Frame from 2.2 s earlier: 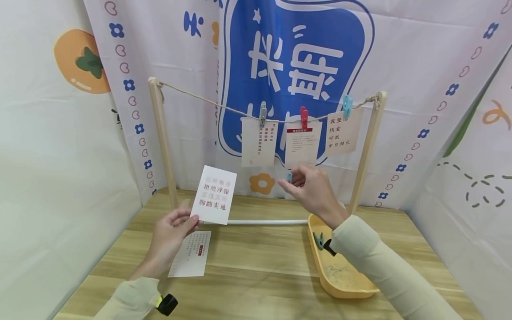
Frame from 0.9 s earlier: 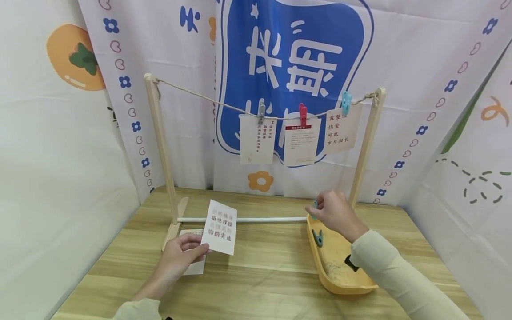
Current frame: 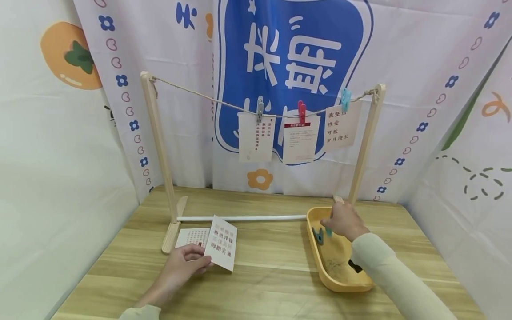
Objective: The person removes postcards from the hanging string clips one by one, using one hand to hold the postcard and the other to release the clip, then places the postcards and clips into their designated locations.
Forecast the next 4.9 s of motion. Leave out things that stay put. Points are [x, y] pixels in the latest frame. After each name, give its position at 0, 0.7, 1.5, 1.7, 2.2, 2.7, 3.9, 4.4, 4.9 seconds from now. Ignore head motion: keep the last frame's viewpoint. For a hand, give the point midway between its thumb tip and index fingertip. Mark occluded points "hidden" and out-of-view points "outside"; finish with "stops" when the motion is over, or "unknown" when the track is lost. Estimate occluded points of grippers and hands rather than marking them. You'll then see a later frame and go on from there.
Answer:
white postcard with large red characters: [222, 243] [221, 246] [224, 250] stops
left hand: [202, 255] [203, 263] [199, 269] [200, 270] [200, 270] [200, 271] [207, 246] [208, 224] [209, 211]
right hand: [320, 225] [319, 228] [319, 225] [319, 224] [319, 223] [319, 225] [311, 213] [296, 201] [283, 193]

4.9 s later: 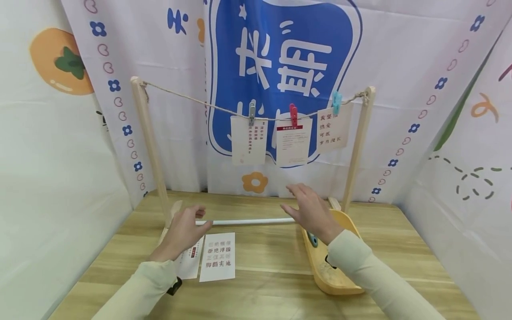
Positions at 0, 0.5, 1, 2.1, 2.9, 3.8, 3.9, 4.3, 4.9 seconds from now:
left hand: [202, 215] [210, 201] [218, 191] [221, 175] [225, 164] stops
right hand: [276, 196] [268, 183] [260, 164] [253, 122] [246, 108] [239, 108] stops

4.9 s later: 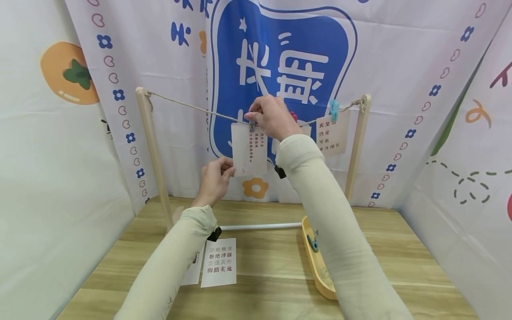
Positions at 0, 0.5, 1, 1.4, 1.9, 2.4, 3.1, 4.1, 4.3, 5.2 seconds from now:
white postcard with vertical red text: [250, 150] [248, 150] [246, 152] [246, 154] [247, 157] [247, 160] [247, 166] [247, 177] [246, 180] [246, 194]
gray clothespin: [252, 124] [252, 121] [254, 116] [255, 113] [257, 116] [259, 121] [263, 130] [279, 152] [284, 160] [300, 185]
left hand: [228, 167] [226, 168] [224, 169] [224, 170] [225, 173] [224, 176] [223, 182] [223, 193] [223, 196] [222, 209]
right hand: [241, 116] [241, 111] [244, 105] [245, 103] [247, 107] [248, 111] [254, 122] [266, 146] [271, 153] [286, 179]

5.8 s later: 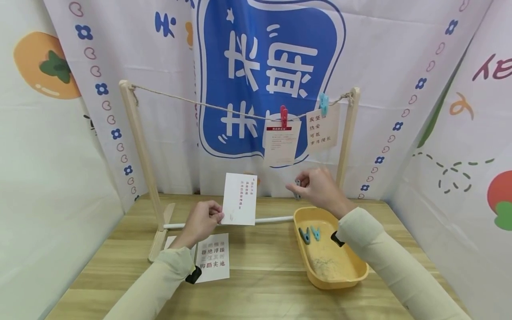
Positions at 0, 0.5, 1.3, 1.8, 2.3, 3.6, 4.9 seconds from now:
white postcard with vertical red text: [240, 199] [241, 211] [242, 228] [245, 239] hidden [247, 252] [248, 251]
gray clothespin: [298, 190] [308, 209] [313, 236] [316, 249] [316, 258] [313, 262] [314, 262]
left hand: [216, 215] [218, 227] [220, 242] [224, 253] unknown
right hand: [285, 187] [294, 206] [302, 231] [308, 245] [305, 249] stops

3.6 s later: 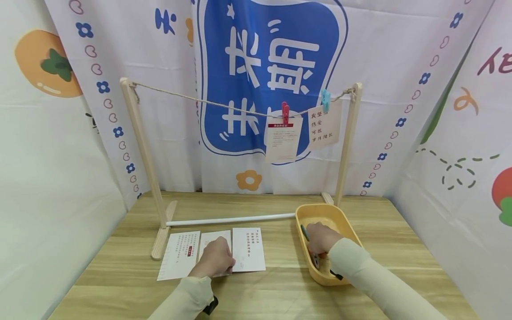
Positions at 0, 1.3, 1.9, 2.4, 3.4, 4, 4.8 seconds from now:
left hand: [225, 263] [228, 259] [234, 248] [236, 228] [242, 198] [249, 187] [252, 169]
right hand: [304, 246] [306, 247] [303, 229] [293, 204] [295, 173] [296, 154] [288, 124]

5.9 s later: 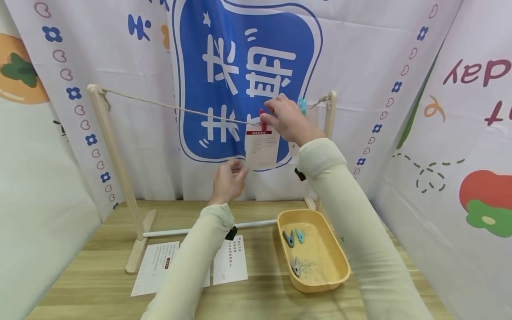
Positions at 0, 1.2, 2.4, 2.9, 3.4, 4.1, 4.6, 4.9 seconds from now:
white postcard with red header band: [262, 148] [263, 148] [260, 151] [259, 154] [256, 157] [252, 163] stops
red clothespin: [263, 121] [265, 124] [264, 118] [265, 115] [269, 115] [269, 126] [273, 135] [276, 140]
left hand: [238, 165] [243, 166] [240, 169] [239, 171] [236, 174] [233, 179] [233, 182] [232, 183]
right hand: [255, 112] [255, 115] [257, 108] [259, 104] [261, 108] [260, 119] [263, 129] [266, 135]

